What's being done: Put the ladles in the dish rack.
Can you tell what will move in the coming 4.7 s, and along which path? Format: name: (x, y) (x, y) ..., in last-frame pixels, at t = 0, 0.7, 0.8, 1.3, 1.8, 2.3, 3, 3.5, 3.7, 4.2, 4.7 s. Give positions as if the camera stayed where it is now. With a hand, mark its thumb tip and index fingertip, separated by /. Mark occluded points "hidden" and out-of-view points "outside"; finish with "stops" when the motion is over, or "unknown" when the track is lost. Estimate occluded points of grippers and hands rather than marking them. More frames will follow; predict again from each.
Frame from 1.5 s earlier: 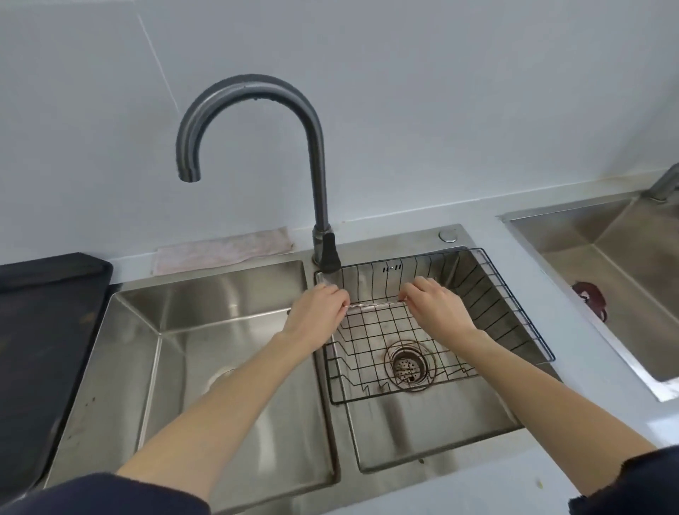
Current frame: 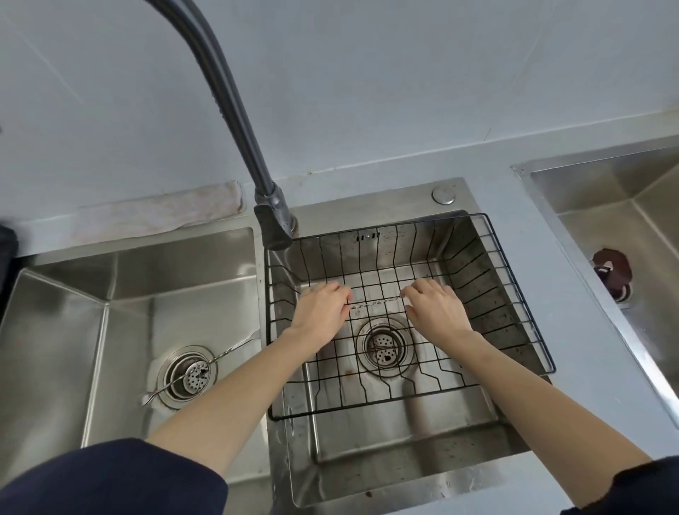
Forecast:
long twisted metal ladle with forked end: (204, 366) (204, 366) (204, 366) (204, 366) (192, 365) (214, 362) (188, 357) (154, 348) (169, 347) (292, 319) (383, 319)
left hand: (346, 299)/(350, 292) (216, 332)/(222, 306) (191, 340)/(197, 311) (119, 369)/(125, 341) (155, 375)/(162, 359) (178, 375)/(187, 366) (147, 360)/(164, 356) (102, 359)/(121, 348) (115, 357)/(134, 346) (251, 325)/(263, 317) (346, 317)/(355, 311)
right hand: (412, 301)/(405, 291) (294, 319)/(287, 298) (269, 325)/(263, 302) (191, 349)/(187, 325) (214, 353)/(213, 343) (232, 347)/(228, 340) (218, 353)/(212, 343) (203, 339)/(194, 334) (234, 359)/(217, 351) (348, 324)/(344, 316) (423, 303)/(418, 301)

